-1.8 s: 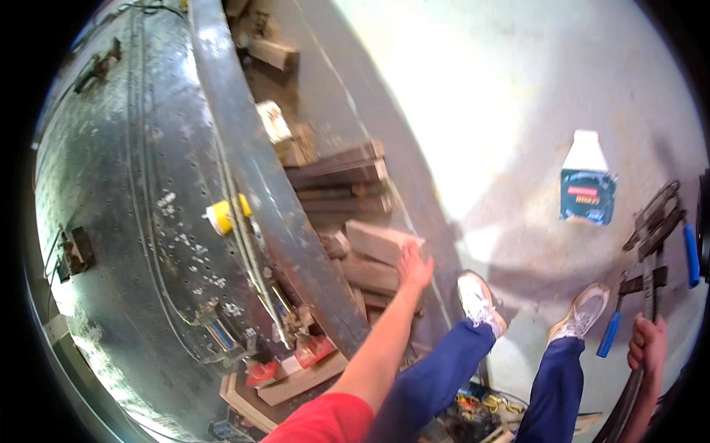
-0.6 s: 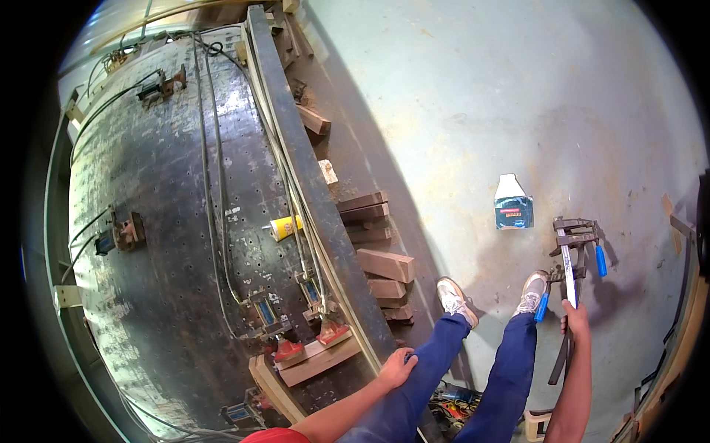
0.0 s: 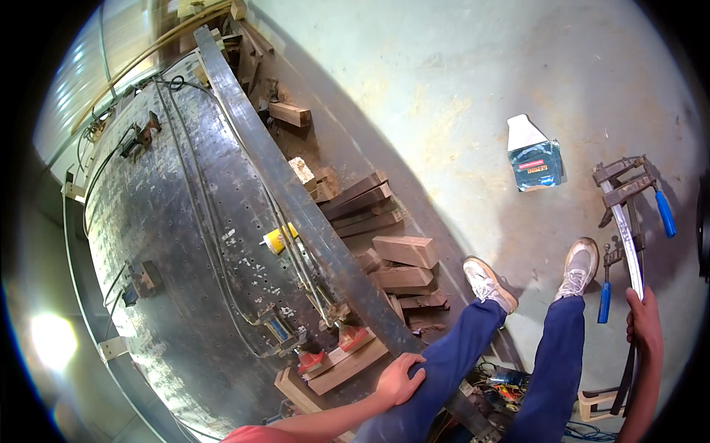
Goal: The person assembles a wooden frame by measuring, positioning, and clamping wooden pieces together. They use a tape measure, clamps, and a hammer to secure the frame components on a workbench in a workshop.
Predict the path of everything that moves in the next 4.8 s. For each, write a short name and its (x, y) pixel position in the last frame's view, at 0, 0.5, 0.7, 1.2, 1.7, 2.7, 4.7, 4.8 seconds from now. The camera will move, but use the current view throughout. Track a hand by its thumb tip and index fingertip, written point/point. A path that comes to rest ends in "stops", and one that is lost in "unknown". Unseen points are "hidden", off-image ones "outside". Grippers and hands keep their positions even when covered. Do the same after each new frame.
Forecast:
F-clamp with blue handle: (628, 238) (626, 234) (628, 231) (625, 270) (605, 199) outside (183, 53) (182, 63)
F-clamp with blue handle: (638, 205) (634, 202) (638, 199) (632, 229) (603, 138) outside (179, 32) (177, 40)
long brown wooden plank: (259, 38) (259, 38) (259, 38) (259, 38) (259, 38) (259, 38) outside outside
left hand: (424, 371)/(422, 361) (419, 367)/(421, 356) (424, 364)/(426, 355) (366, 337)/(374, 329) (277, 245)/(291, 246) (259, 46)/(261, 51) (157, 23)/(164, 24) (155, 22)/(163, 22)
right hand: (631, 290)/(633, 298) (633, 295)/(636, 301) (637, 291)/(640, 299) (625, 314)/(630, 320) (622, 301)/(628, 321) outside (196, 102)/(206, 110) (196, 112)/(207, 119)

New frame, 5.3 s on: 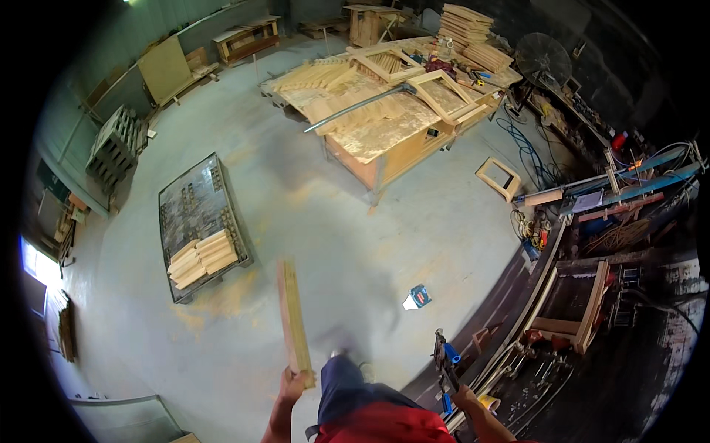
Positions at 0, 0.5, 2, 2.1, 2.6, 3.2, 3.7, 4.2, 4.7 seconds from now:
F-clamp with blue handle: (448, 368) (527, 259) (472, 83) (469, 87) (470, 88) (464, 75) stops
F-clamp with blue handle: (447, 354) (529, 245) (464, 82) (461, 84) (464, 87) (460, 76) stops
long brown wooden plank: (294, 321) (399, 179) (420, 129) (420, 130) (425, 127) (431, 122) (437, 109) (428, 89) (439, 101)
wooden frame with attached pipe clamp: (446, 95) (446, 95) (446, 95) (446, 95) (446, 95) (444, 96) (451, 85) (448, 64) (445, 83)
left hand: (307, 372)/(310, 371) (404, 221)/(403, 222) (436, 136)/(431, 148) (434, 134)/(430, 148) (437, 134)/(438, 144) (445, 132)/(438, 137) (452, 120)/(443, 126) (447, 99)/(438, 102) (450, 112)/(442, 118)
right hand: (453, 396)/(457, 394) (524, 289)/(525, 288) (475, 92)/(478, 88) (472, 93)/(475, 89) (470, 94)/(472, 91) (428, 114)/(427, 111) (436, 101)/(435, 101) (434, 69)/(430, 69) (434, 94)/(430, 93)

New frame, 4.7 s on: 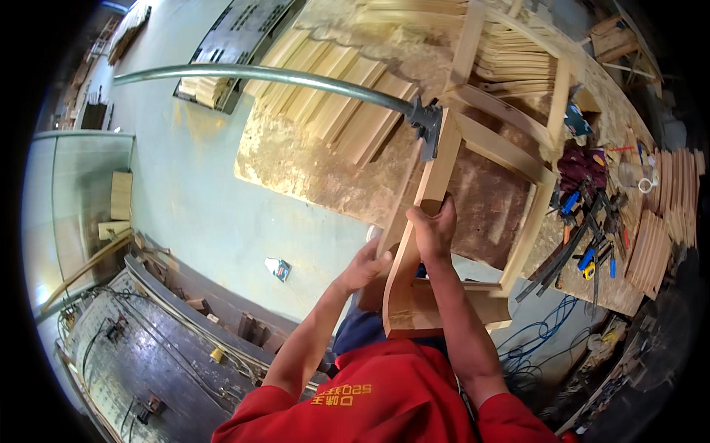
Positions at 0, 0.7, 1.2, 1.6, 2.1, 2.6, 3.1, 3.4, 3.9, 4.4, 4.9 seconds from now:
long brown wooden plank: (394, 227) (367, 223) (362, 266) (431, 297) (406, 308) (399, 301) (405, 301) (434, 300) (430, 274) (437, 298) (441, 297)
wooden frame with attached pipe clamp: (472, 221) (433, 198) (420, 229) (459, 222) (467, 202) (461, 195) (463, 205) (461, 217) stops
left hand: (391, 255)/(396, 238) (368, 257)/(376, 239) (379, 298)/(379, 275) (445, 305)/(436, 285) (442, 329)/(435, 312) (432, 319)/(425, 301) (439, 320)/(433, 302) (450, 319)/(446, 305) (410, 267)/(420, 256) (397, 287)/(413, 276) (397, 288)/(420, 274)
right hand: (413, 207)/(427, 193) (371, 202)/(383, 190) (359, 257)/(373, 239) (423, 282)/(428, 262) (430, 268)/(434, 249) (441, 262)/(440, 245) (434, 277)/(434, 255) (436, 313)/(437, 289) (485, 321)/(487, 311) (485, 319)/(488, 310) (496, 319)/(498, 310)

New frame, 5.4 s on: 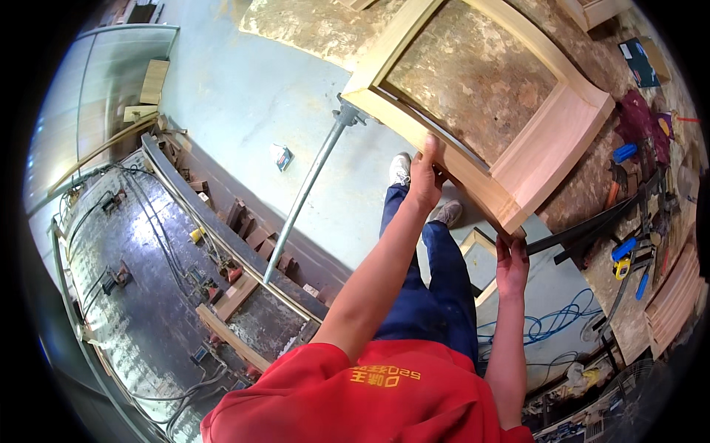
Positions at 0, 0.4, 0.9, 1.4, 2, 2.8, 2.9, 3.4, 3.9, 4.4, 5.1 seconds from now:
F-clamp with blue handle: (610, 219) (610, 219) (610, 219) (627, 209) (614, 273) (418, 281) (413, 271) (428, 263) (419, 262) (412, 275) (430, 261)
long brown wooden plank: (460, 190) (519, 235) (504, 221) (504, 223) (511, 224) (528, 228) (527, 229) (519, 235) (524, 230) (522, 230) (450, 192)
left hand: (419, 140)/(440, 141) (433, 151)/(444, 146) (422, 148)/(439, 143) (419, 143)/(434, 138) (424, 148)/(436, 144) (437, 148)/(445, 146) (437, 150)/(445, 147) (436, 152)/(446, 153) stops
right hand: (516, 243)/(517, 233) (519, 248)/(526, 237) (521, 269)/(519, 266) (611, 208)/(619, 217) (583, 312)/(587, 305) (422, 323)/(432, 320) (418, 313)/(426, 316) (425, 300)/(434, 302) (411, 302)/(420, 299) (426, 238)/(419, 244) (439, 209)/(433, 225)

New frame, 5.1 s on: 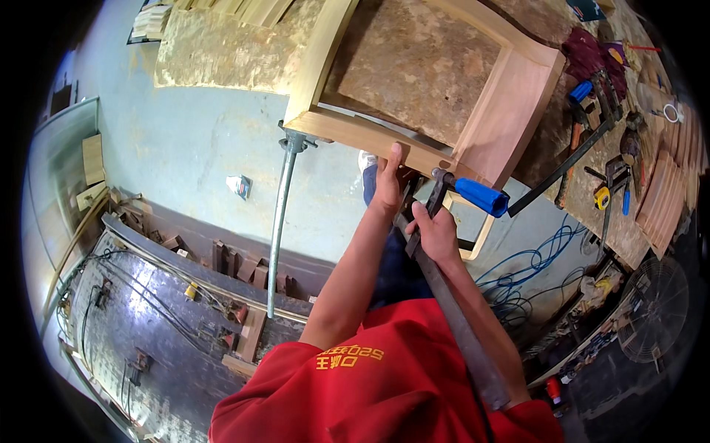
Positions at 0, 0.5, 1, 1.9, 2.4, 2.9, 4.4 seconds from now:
F-clamp with blue handle: (425, 255) (426, 251) (431, 245) (426, 244) (422, 246) (411, 249) (401, 236)
long brown wooden plank: (419, 177) (424, 142) (424, 145) (420, 139) (422, 138) (419, 144) (425, 139)
wooden frame with attached pipe clamp: (422, 78) (413, 77) (413, 73) (402, 82) stops
left hand: (394, 147)/(405, 141) (400, 153)/(408, 142) (407, 172)/(411, 154) (417, 172)/(417, 157) stops
right hand: (416, 201)/(415, 217) (419, 195)/(418, 210) (426, 198)/(425, 213) (425, 208)/(422, 212) (419, 222)/(422, 213) (415, 225)/(414, 219) (460, 236)/(461, 212)

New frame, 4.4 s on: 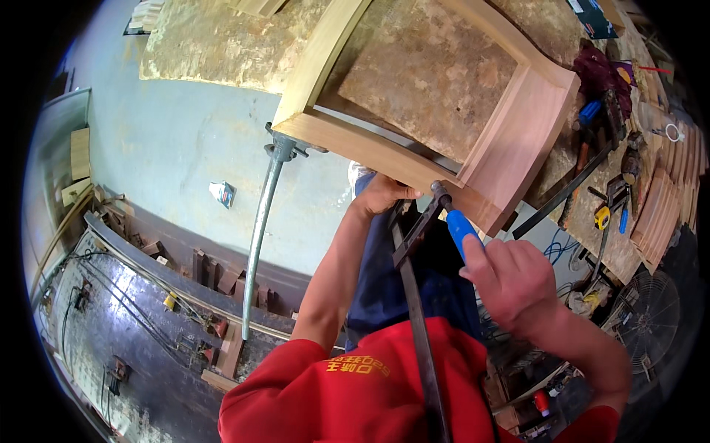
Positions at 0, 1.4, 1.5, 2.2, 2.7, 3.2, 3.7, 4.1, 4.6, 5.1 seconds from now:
F-clamp with blue handle: (407, 266) (404, 265) (403, 265) (410, 256) (420, 263) (398, 320) (355, 316) (353, 323) (377, 248) (381, 261)
F-clamp with blue handle: (597, 158) (597, 158) (597, 158) (597, 158) (597, 158) (597, 158) (597, 158) (597, 158) (605, 164) (608, 188)
long brown wooden plank: (427, 153) (433, 159) (433, 158) (431, 155) (412, 154) (422, 161) (413, 168) (411, 166) (424, 165) (397, 164)
wooden frame with attached pipe clamp: (425, 89) (451, 94) (451, 94) (451, 94) (430, 83) (477, 84) (469, 95) (470, 95) (474, 88) (444, 87)
left hand: (421, 194)/(423, 171) (414, 191)/(415, 191) (414, 191)/(413, 194) (418, 180)/(417, 188) (384, 135)/(372, 135) (376, 144)/(368, 137) (354, 147)/(354, 144) (355, 149)/(354, 148) (362, 137)/(365, 133) (367, 145)/(367, 144)
right hand: (475, 267)/(479, 240) (450, 273)/(475, 266) (449, 275)/(476, 267) (456, 244)/(479, 250) (458, 264)/(491, 250) (426, 264)/(452, 271) (438, 244)/(441, 266) (419, 255)/(439, 273) (565, 182)/(575, 188) (583, 231)/(582, 242)

